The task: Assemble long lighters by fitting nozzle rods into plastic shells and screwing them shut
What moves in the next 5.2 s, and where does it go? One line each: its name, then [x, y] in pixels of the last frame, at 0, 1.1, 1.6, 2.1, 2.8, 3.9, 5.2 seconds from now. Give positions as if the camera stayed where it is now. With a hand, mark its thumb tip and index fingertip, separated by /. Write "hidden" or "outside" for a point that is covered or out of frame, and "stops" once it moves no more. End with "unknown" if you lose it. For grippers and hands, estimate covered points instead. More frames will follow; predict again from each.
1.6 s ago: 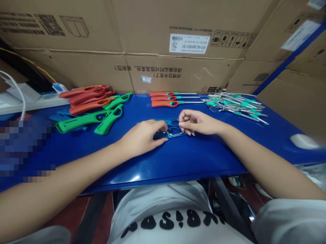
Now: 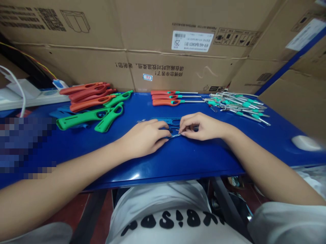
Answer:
small green lighter trigger: hidden hidden hidden hidden hidden [196, 107] [171, 133]
left hand: [167, 139]/[170, 138] [166, 139]/[169, 138] [166, 138]/[169, 133] [162, 135]/[166, 131] [161, 135]/[163, 133] [169, 136]/[173, 129] [168, 140]/[167, 133]
right hand: [184, 135]/[181, 137] [186, 135]/[181, 137] [196, 109]/[191, 109] [223, 105]/[220, 104] [214, 105]/[213, 103] [194, 110]/[197, 115] [176, 134]/[177, 135]

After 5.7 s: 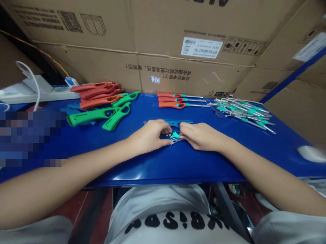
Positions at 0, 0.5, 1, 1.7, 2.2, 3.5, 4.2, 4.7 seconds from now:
blue lighter shell base half: [167, 137] [167, 137] [167, 137] [169, 135] [170, 135] [176, 133] stops
metal nozzle rod with green collar: [191, 136] [191, 138] [192, 136] [194, 136] [194, 136] [203, 132] stops
small green lighter trigger: [176, 136] [176, 137] [175, 136] [175, 135] [176, 135] [182, 132] stops
left hand: [172, 142]/[171, 135] [172, 142]/[172, 136] [172, 143]/[173, 129] [175, 137]/[175, 132] [175, 135]/[176, 130] [169, 137]/[172, 131] [169, 137]/[174, 132] [169, 136]/[175, 130]
right hand: [181, 136]/[183, 139] [183, 139]/[185, 142] [184, 138]/[182, 133] [189, 139]/[189, 136] [189, 138]/[190, 138] [241, 114]/[237, 111] [239, 116]/[234, 111] [236, 113]/[236, 112]

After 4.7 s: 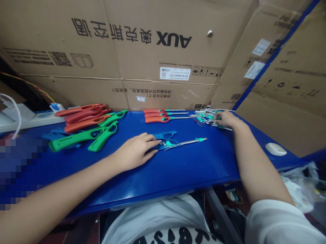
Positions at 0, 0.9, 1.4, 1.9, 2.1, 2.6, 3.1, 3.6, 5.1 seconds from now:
small white wired igniter: hidden [158, 134] [159, 137] [158, 139] [159, 140] [160, 142] stops
left hand: [156, 150]/[162, 143] [161, 140]/[164, 138] [163, 141]/[158, 143] [161, 143]/[157, 142] [162, 143]/[159, 143] [162, 145]/[161, 143] [162, 146]/[161, 144] stops
right hand: [215, 121]/[215, 120] [163, 143]/[162, 141] [168, 150]/[167, 150] [162, 144]/[166, 142] [163, 143]/[164, 143] [164, 142]/[165, 143] [164, 142]/[165, 143] [163, 143]/[166, 143] [165, 139]/[168, 141]

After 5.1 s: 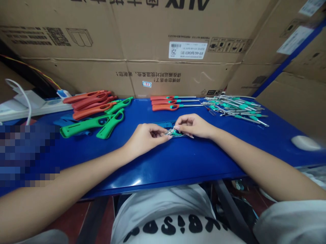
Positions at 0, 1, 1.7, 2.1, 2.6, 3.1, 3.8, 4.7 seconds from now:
left hand: [172, 137]/[169, 135] [171, 136]/[170, 134] [167, 136]/[166, 134] [167, 138]/[167, 133] [166, 136]/[168, 135] [166, 135]/[166, 135] [168, 138]/[175, 133] [167, 137]/[177, 135]
right hand: [174, 128]/[176, 130] [172, 130]/[176, 129] [174, 127]/[176, 127] [174, 130]/[174, 130] [173, 132]/[175, 131] [173, 129]/[176, 130] [185, 135]/[186, 134] [185, 134]/[185, 134]

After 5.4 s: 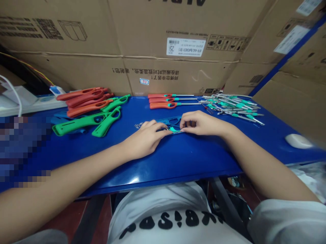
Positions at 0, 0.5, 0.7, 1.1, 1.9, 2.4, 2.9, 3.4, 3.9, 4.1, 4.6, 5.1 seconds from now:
blue lighter shell base half: [166, 130] [165, 137] [165, 136] [165, 136] [163, 133] [165, 134] [164, 135] [164, 134] [165, 130] [164, 127] stops
blue lighter shell cover half: [167, 121] [167, 121] [167, 121] [167, 121] [166, 117] [166, 129] [165, 131] [165, 131] [166, 128] [164, 123] stops
metal nozzle rod with green collar: [190, 129] [183, 125] [182, 123] [183, 124] [189, 130] [191, 130] hidden hidden hidden [195, 120] stops
left hand: [164, 136]/[174, 134] [165, 143]/[175, 137] [166, 143]/[174, 137] [166, 143]/[174, 137] [158, 127]/[163, 118] [159, 136]/[163, 130] [157, 137]/[159, 132] [156, 137]/[158, 133] [160, 132]/[159, 131] [160, 123]/[157, 129] [162, 132]/[165, 126] [163, 130]/[164, 122]
right hand: [183, 131]/[183, 131] [183, 135]/[177, 134] [183, 136]/[176, 134] [181, 136]/[175, 135] [180, 118]/[181, 117] [176, 133]/[171, 124] [175, 136]/[170, 127] [176, 136]/[170, 128] [176, 132]/[175, 131] [178, 128]/[169, 119] [178, 126]/[173, 126] [177, 126]/[171, 125]

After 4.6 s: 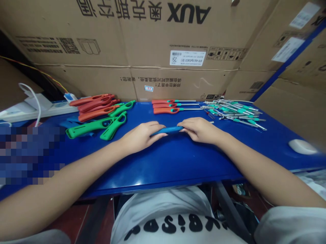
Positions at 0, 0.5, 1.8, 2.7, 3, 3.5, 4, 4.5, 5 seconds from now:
blue lighter shell base half: [169, 131] [169, 130] [168, 127] [168, 131] [167, 135] [169, 135] [171, 135] [178, 140] [176, 141]
blue lighter shell cover half: [169, 129] [169, 128] [168, 124] [168, 129] [168, 132] [169, 132] [172, 132] [178, 137] [176, 139]
metal nozzle rod with green collar: [199, 125] [198, 124] [197, 121] [197, 125] [196, 129] [198, 127] [202, 125] [200, 129] [206, 127]
small green lighter trigger: hidden hidden hidden hidden hidden [176, 132] [180, 132] [185, 136] hidden
small red-handled screwdriver: hidden hidden hidden hidden hidden hidden [212, 111] [175, 99] [155, 118]
left hand: [166, 136]/[168, 130] [166, 134]/[167, 126] [163, 131]/[163, 125] [164, 136]/[165, 128] [165, 139]/[164, 132] [164, 137]/[166, 128] [164, 138]/[168, 131] [165, 147]/[175, 138] [168, 148]/[175, 138]
right hand: [181, 130]/[176, 130] [180, 130]/[174, 129] [183, 125]/[183, 124] [180, 130]/[180, 130] [179, 133]/[181, 135] [187, 132]/[190, 130] [210, 116]/[209, 113] [172, 93]/[174, 102] [157, 111]/[160, 116]

